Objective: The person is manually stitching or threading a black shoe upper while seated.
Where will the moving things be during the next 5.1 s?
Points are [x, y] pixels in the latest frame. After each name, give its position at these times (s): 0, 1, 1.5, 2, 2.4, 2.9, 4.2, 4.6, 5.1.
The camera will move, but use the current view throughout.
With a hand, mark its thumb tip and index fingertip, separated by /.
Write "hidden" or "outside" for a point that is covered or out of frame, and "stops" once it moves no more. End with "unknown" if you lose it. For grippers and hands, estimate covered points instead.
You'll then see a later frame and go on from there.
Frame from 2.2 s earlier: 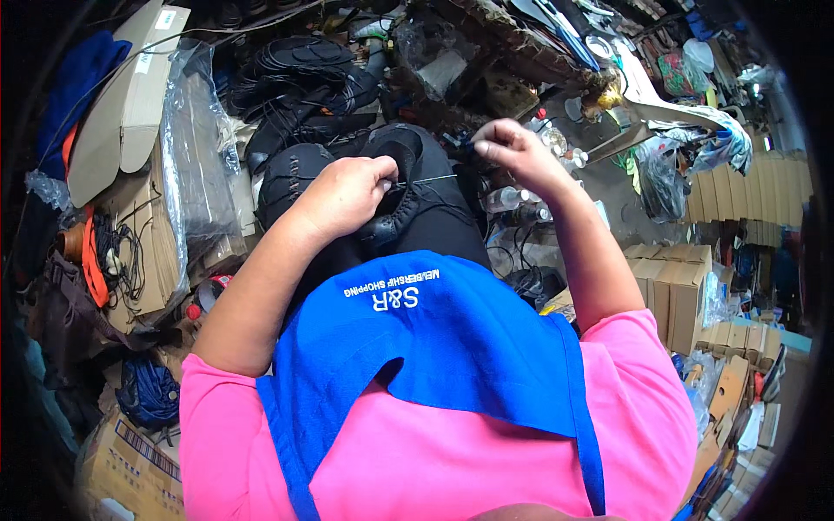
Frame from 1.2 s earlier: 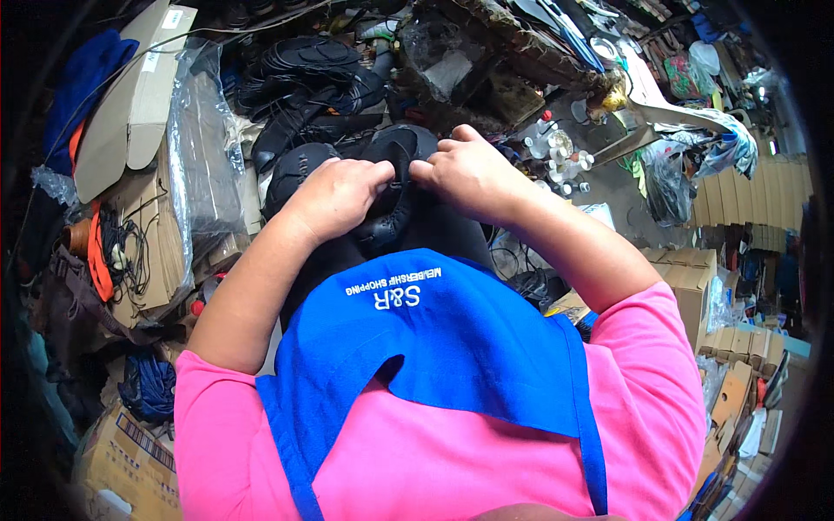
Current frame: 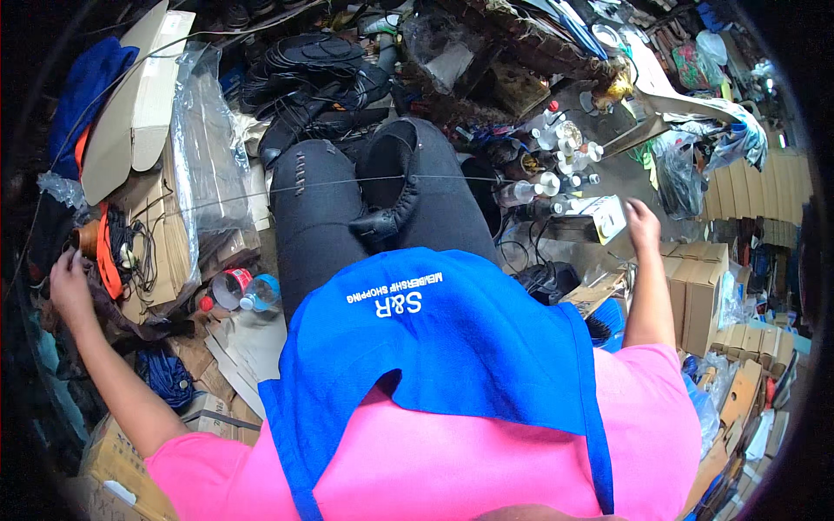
metal sewing needle: hidden [426, 176] hidden hidden hidden hidden hidden [460, 137] [396, 129]
black stitching thread: [378, 178] hidden hidden hidden [387, 178] [388, 164] [431, 183] hidden hidden
left hand: [74, 254]/[69, 250] [415, 174]/[412, 165] [403, 184]/[420, 171] [407, 161]/[411, 136] [327, 192]/[315, 190] [297, 103]/[311, 142] [425, 155]/[408, 134] [416, 154]/[387, 120] [399, 239]/[387, 216]
right hand: [626, 205]/[627, 198] [440, 185]/[433, 174] [448, 187]/[437, 186] [435, 185]/[431, 173] [449, 178]/[460, 170] [438, 190]/[443, 168] [444, 190]/[455, 185] [478, 157]/[488, 169] [415, 138]/[415, 132]

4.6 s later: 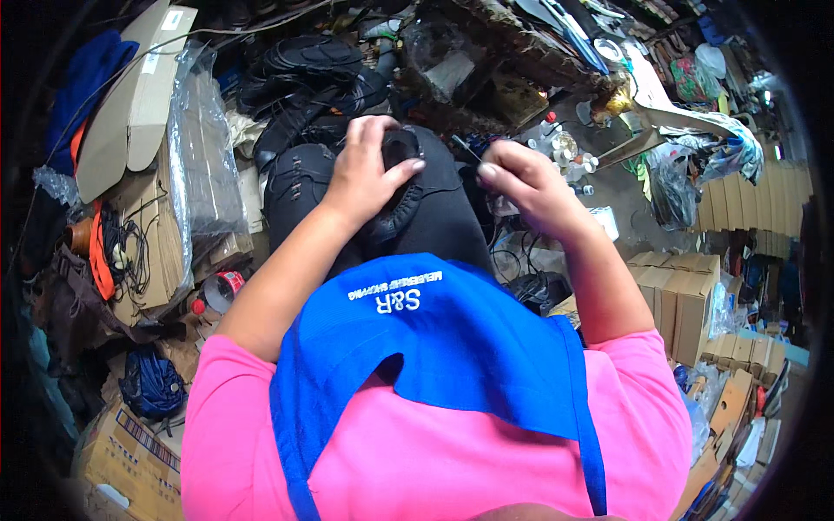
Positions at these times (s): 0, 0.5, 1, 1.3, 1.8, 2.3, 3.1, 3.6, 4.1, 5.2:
metal sewing needle: [465, 148] [399, 136] [426, 185] [428, 187] [428, 185] [427, 184] [413, 183] [415, 183] [418, 186] [425, 184]
black stitching thread: hidden hidden hidden [441, 197] hidden hidden [383, 189] [406, 179] hidden hidden
left hand: [418, 163]/[391, 126] [397, 247]/[386, 224] [414, 174]/[416, 147] [415, 179]/[421, 165] [411, 180]/[425, 172] [411, 185]/[427, 170] [360, 214]/[370, 202] [389, 187]/[398, 176] [387, 188]/[398, 180] [396, 199]/[407, 185]
right hand: [483, 170]/[492, 182] [418, 146]/[417, 139] [457, 196]/[442, 183] [458, 196]/[445, 185] [455, 196]/[441, 185] [444, 189]/[432, 183] [453, 215]/[429, 191] [452, 206]/[432, 187] [454, 187]/[434, 183] [448, 197]/[433, 185]

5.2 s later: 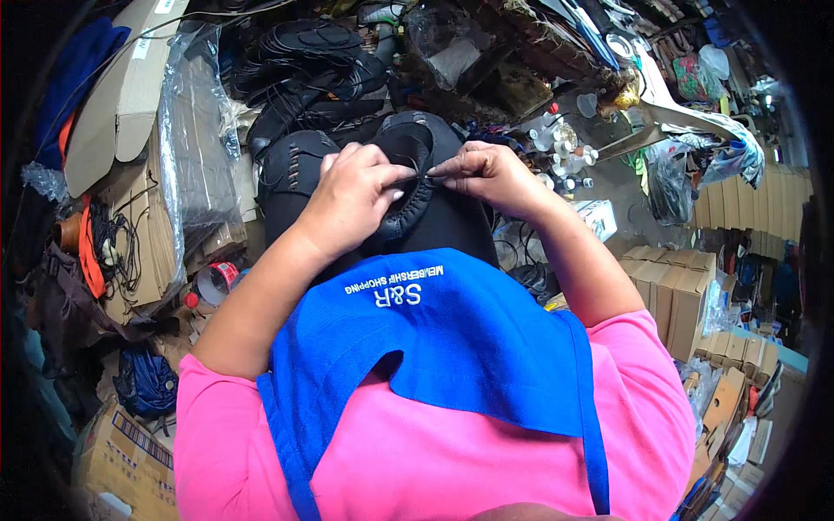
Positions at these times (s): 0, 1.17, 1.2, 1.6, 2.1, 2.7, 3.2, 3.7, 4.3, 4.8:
black leather shoe upper: [404, 193] [400, 189] [401, 188] [403, 188] [401, 194] [402, 189] [398, 192] [379, 189] [385, 192] [384, 183]
metal sewing needle: [424, 175] [449, 164] [448, 164] [450, 167] [450, 167] [450, 167] hidden hidden hidden hidden
black stitching thread: hidden [407, 174] [409, 173] [445, 173] [442, 188] [455, 155] [415, 172] [434, 153] [400, 157] [369, 161]
left hand: [394, 190]/[406, 175] [389, 182]/[386, 174] [391, 183]/[388, 176] [398, 176]/[397, 168] [425, 186]/[397, 178] [397, 169]/[389, 170] [379, 180]/[385, 177] [342, 181]/[346, 176] [360, 187]/[366, 181] [289, 177]/[288, 166]
right hand: [448, 188]/[432, 175] [449, 181]/[448, 175] [449, 183]/[448, 175] [477, 165]/[486, 165] [457, 210]/[462, 189] [482, 142]/[485, 128] [455, 176]/[442, 170] [547, 133]/[542, 131] [401, 164]/[416, 141] [428, 126]/[420, 127]

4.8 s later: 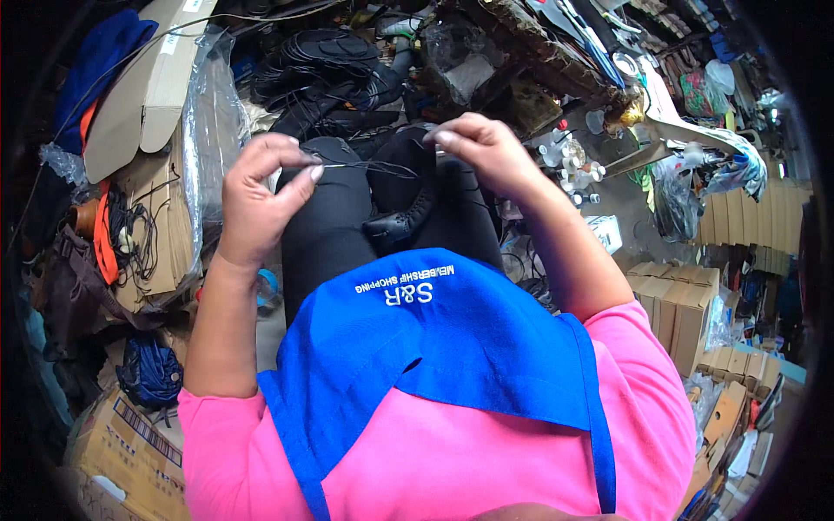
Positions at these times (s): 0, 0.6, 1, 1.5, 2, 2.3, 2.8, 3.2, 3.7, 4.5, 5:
black leather shoe upper: [400, 190] [407, 194] [407, 194] [412, 198] [408, 197] [403, 195] [404, 184] [403, 178] [410, 179] [417, 172] [417, 180]
metal sewing needle: hidden hidden hidden [452, 173] [451, 171] [443, 174] [426, 142] [426, 151] [437, 148] [445, 154] [451, 157]
black stitching thread: [388, 168] [436, 186] [421, 183] hidden hidden hidden [355, 162] [363, 159] [329, 159] [370, 128] hidden
left hand: [313, 178]/[312, 167] [248, 198]/[251, 183] [90, 193]/[81, 190] [427, 180]/[427, 154] [430, 184]/[429, 173] [429, 174]/[424, 165] [264, 124]/[289, 116] [391, 231]/[392, 194] [392, 224]/[384, 206] [311, 118]/[324, 112] [431, 161]/[439, 142]
right hand: [444, 137]/[436, 139] [546, 179]/[545, 163] [653, 187]/[661, 178] [472, 176]/[466, 166] [474, 172]/[465, 164] [472, 174]/[460, 166] [427, 167]/[432, 127] [425, 157]/[443, 154] [430, 158]/[443, 161] [456, 141]/[453, 140] [475, 162]/[463, 151]

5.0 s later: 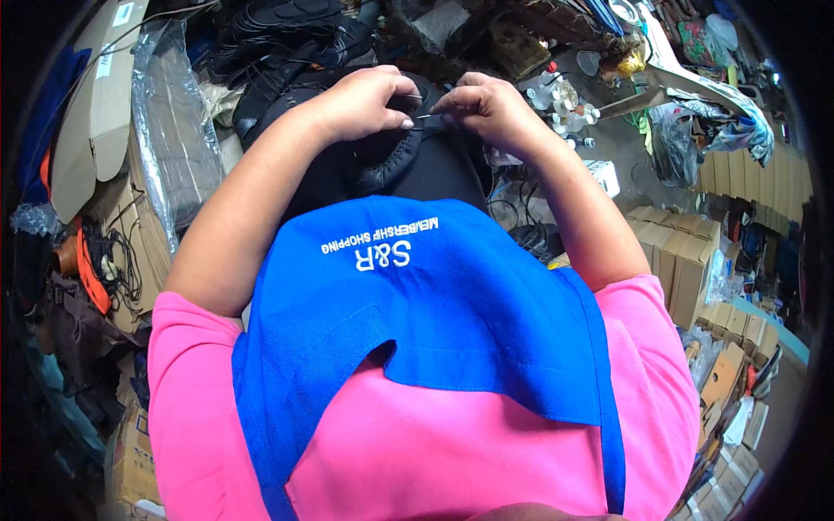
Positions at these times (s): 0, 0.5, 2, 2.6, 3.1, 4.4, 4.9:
metal sewing needle: [425, 116] [422, 130] [442, 142] hidden hidden hidden [422, 130]
black stitching thread: hidden hidden [420, 132] [423, 132] [429, 137] [437, 144] [433, 137]
left hand: [403, 122]/[410, 99] [410, 126]/[415, 115] [394, 142]/[396, 126] [312, 36]/[303, 77] [288, 57]/[292, 58] [425, 122]/[419, 102] [415, 119]/[423, 108]
right hand: [453, 119]/[438, 108] [436, 135]/[433, 124] [440, 143]/[445, 127] [470, 128]/[472, 133] [547, 176]/[542, 152] [461, 159]/[488, 166] [465, 144]/[443, 124]

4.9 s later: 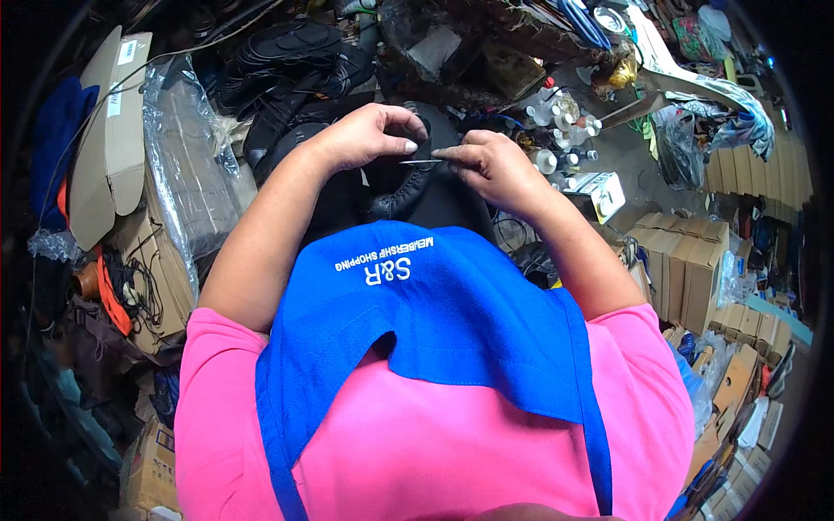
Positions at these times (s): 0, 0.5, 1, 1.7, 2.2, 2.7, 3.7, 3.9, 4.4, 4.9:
metal sewing needle: [420, 162] [435, 154] [429, 153] [424, 151] [411, 152] [413, 153] [425, 152] [422, 151] [423, 146] [442, 148]
black stitching thread: [430, 168] [424, 158] hidden hidden hidden hidden hidden hidden [398, 153] [432, 161]
left hand: [412, 151]/[420, 139] [399, 146]/[416, 134] [396, 150]/[419, 137] [405, 150]/[421, 132] [356, 161]/[375, 135] [377, 159]/[390, 146] [384, 167]/[398, 150] [389, 164]/[395, 148] [383, 162]/[377, 155] [389, 156]/[392, 149]
right hand: [461, 172]/[439, 155] [454, 152]/[454, 140] [453, 159]/[441, 147] [438, 156]/[427, 148] [440, 169]/[430, 154] [445, 156]/[429, 149] [438, 161]/[426, 151] [431, 158]/[423, 145] [436, 151]/[443, 148] [469, 159]/[471, 159]

